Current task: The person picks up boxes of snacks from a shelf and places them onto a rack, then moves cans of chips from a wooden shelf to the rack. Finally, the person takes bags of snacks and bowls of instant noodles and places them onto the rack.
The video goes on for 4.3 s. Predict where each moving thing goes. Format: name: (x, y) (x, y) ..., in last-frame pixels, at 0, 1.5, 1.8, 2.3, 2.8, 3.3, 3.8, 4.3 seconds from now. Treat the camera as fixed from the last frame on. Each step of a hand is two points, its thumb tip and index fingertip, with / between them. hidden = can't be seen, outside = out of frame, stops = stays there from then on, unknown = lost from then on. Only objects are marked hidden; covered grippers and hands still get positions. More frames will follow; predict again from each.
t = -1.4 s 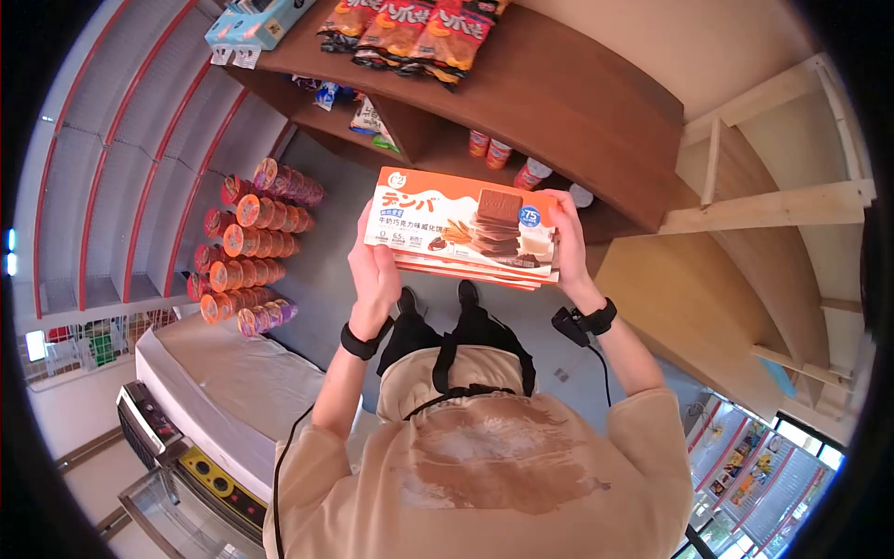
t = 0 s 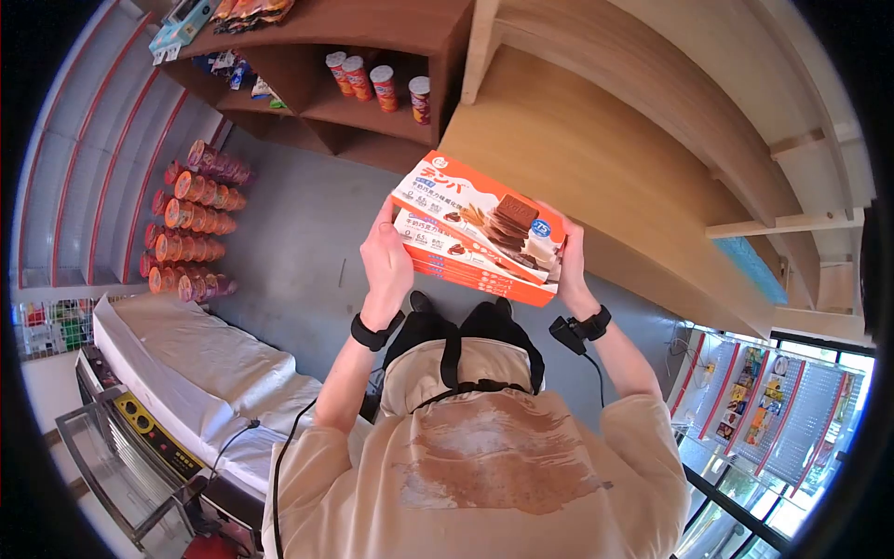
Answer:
stack of orange wafer boxes: (478, 228) (643, 378) (668, 398) (711, 388) (744, 365) (747, 368) (741, 403) (747, 413)
left hand: (384, 219)/(399, 202) (607, 409)/(601, 382) (642, 418)/(639, 392) (700, 398)/(694, 381) (739, 360)/(731, 344) (748, 366)/(745, 344) (746, 403)/(744, 382) (743, 426)/(743, 406)
right hand: (566, 217)/(534, 206) (681, 347)/(661, 342) (703, 369)/(685, 366) (735, 368)/(719, 365) (756, 377)/(751, 365) (751, 389)/(749, 370) (745, 408)/(736, 395) (747, 417)/(744, 408)

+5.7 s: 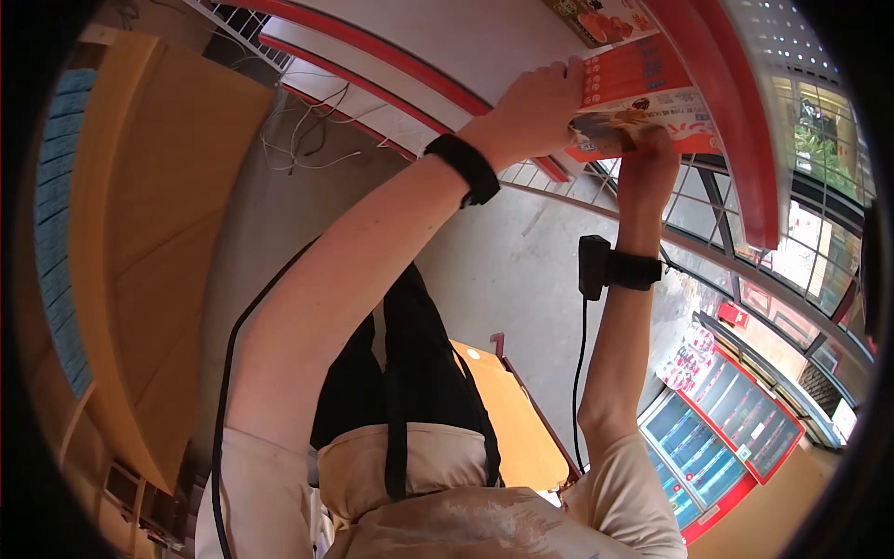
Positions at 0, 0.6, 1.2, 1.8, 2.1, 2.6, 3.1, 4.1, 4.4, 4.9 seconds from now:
stack of orange wafer boxes: (640, 101) (649, 102) (660, 85) (666, 75) (671, 72) (668, 74) (652, 88) (652, 88) hidden hidden
left hand: (570, 135)/(574, 74) (584, 117)/(596, 69) (600, 95)/(606, 58) (609, 67)/(614, 65) (608, 78)/(614, 75) (597, 78)/(597, 69) (414, 183)/(412, 171) (253, 481)/(253, 479) (230, 486)/(231, 484) (221, 503)/(223, 501)
right hand: (637, 130)/(643, 111) (635, 127)/(655, 117) (613, 99)/(640, 97) (620, 76)/(618, 71) (622, 75)/(622, 70) (609, 85)/(617, 77) (529, 202)/(525, 187) (229, 373)/(231, 357) (190, 391)/(190, 378) (178, 458)/(175, 448)

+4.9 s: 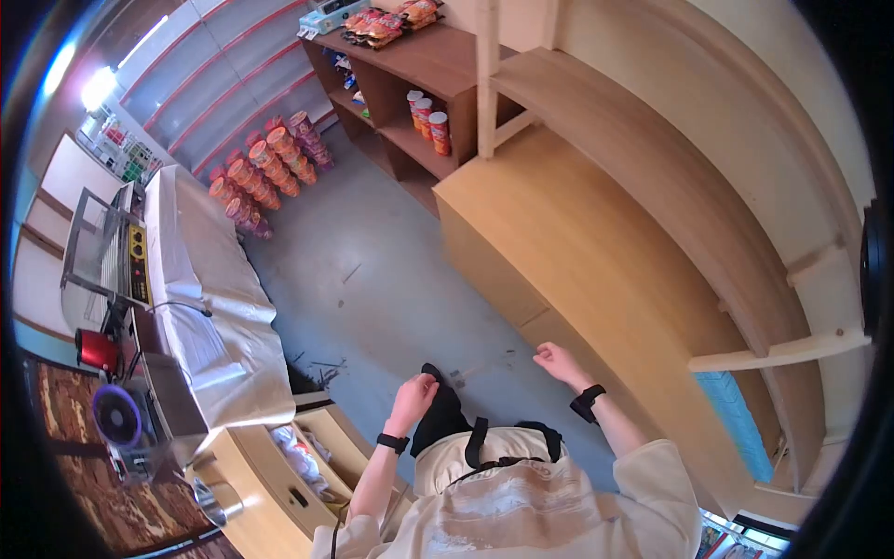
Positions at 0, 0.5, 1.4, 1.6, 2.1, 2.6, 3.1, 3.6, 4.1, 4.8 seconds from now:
pink chip can: (440, 133) (440, 133) (452, 146) (449, 150) (356, 151) (345, 163) (327, 171) (319, 166) (300, 152) (284, 197)
red chip can: (426, 119) (426, 119) (426, 119) (426, 119) (426, 119) (426, 119) (431, 121) (412, 130) (350, 136) (310, 160)
left hand: (437, 385)/(433, 382) (344, 274)/(342, 274) (322, 188)/(322, 189) (327, 184)/(328, 185) (351, 189)/(357, 176) (340, 190)/(345, 179) (317, 202)/(320, 189) (316, 203)/(314, 190) (305, 190)/(311, 172) (290, 236)/(314, 211)
right hand: (534, 358)/(539, 350) (416, 226)/(426, 218) (459, 152)/(476, 140) (453, 155)/(471, 142) (366, 165)/(378, 152) (392, 159)/(415, 157) (431, 141)/(455, 143) (414, 153)/(427, 151) (358, 167)/(375, 159) (325, 197)/(344, 189)

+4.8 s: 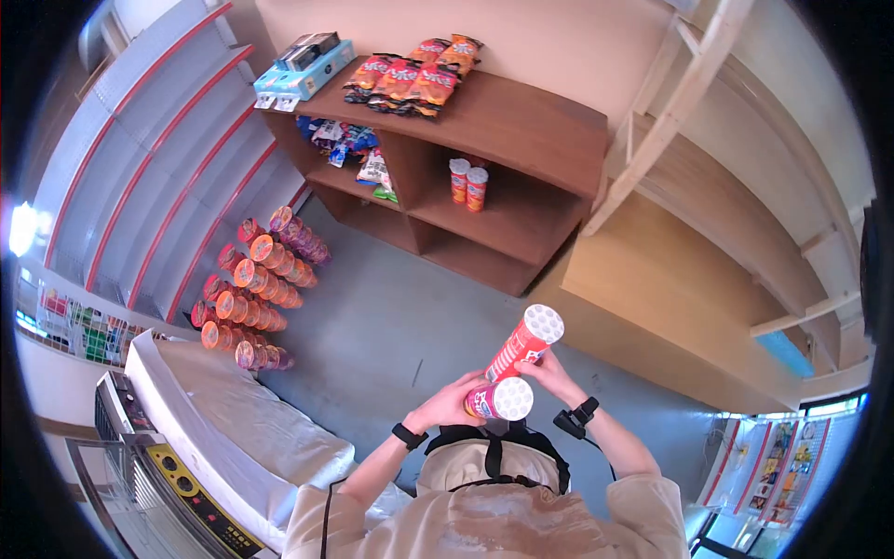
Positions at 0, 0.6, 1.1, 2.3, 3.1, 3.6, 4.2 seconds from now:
pink chip can: (496, 401) (640, 423) (703, 424) (786, 420) (802, 424) (801, 435) (799, 427)
red chip can: (521, 345) (677, 378) (736, 392) (810, 414) hidden hidden (835, 429)
left hand: (484, 422)/(494, 381) (628, 442)/(641, 409) (692, 436)/(707, 411) (782, 432)/(786, 415) (799, 428)/(805, 418) (797, 441)/(804, 428) (796, 438)/(799, 423)
right hand: (516, 365)/(517, 340) (649, 404)/(655, 377) (713, 409)/(717, 389) (797, 421)/(799, 410) unknown

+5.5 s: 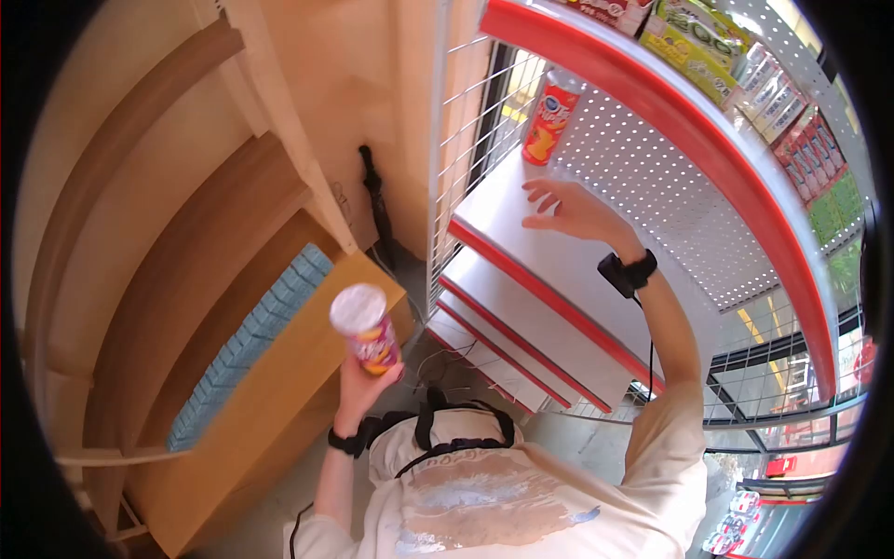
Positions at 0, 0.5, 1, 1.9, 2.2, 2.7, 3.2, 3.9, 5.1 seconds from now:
pink chip can: (366, 331) (457, 297) (520, 232) (568, 170) (536, 162) (540, 158) (546, 147) (549, 142) (551, 128)
red chip can: (550, 120) (550, 120) (550, 120) (550, 120) (550, 120) (571, 108) (585, 142) (601, 153) (593, 141)
left hand: (401, 370)/(378, 339) (468, 351)/(442, 304) (433, 352)/(417, 319) (383, 373)/(379, 364) (468, 306)/(464, 286) (541, 204)/(520, 152) (551, 182)/(529, 150) (555, 149)/(538, 120) (541, 140)/(533, 121)
right hand: (528, 220)/(531, 190) (469, 350)/(449, 309) (504, 275)/(503, 232) (552, 189)/(566, 167) (541, 197)/(552, 164) (547, 135)/(562, 117) (566, 139)/(577, 124) (583, 154)/(592, 145) (568, 148)/(594, 138)

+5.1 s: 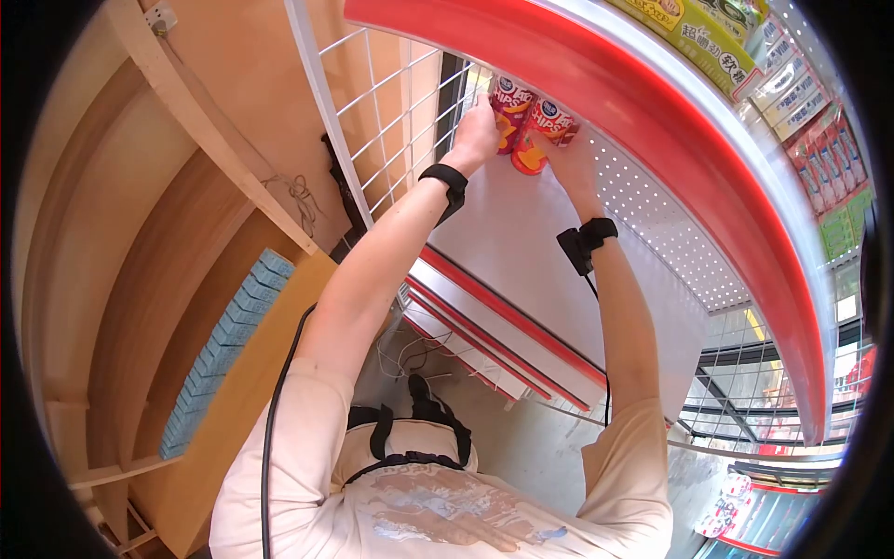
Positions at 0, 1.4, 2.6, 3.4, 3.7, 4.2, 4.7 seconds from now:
pink chip can: (508, 112) (230, 529) hidden hidden hidden hidden hidden
red chip can: (543, 136) (243, 553) hidden hidden hidden hidden hidden
red-orange chip can: hidden hidden (158, 530) (158, 530) (158, 531) (160, 524) (188, 555)
left hand: (501, 124)/(491, 103) (227, 485)/(227, 480) outside outside outside outside outside
right hand: (528, 136)/(562, 122) (272, 437)/(273, 431) outside (163, 551)/(151, 538) (159, 541)/(146, 528) (158, 534)/(149, 522) outside/(174, 550)

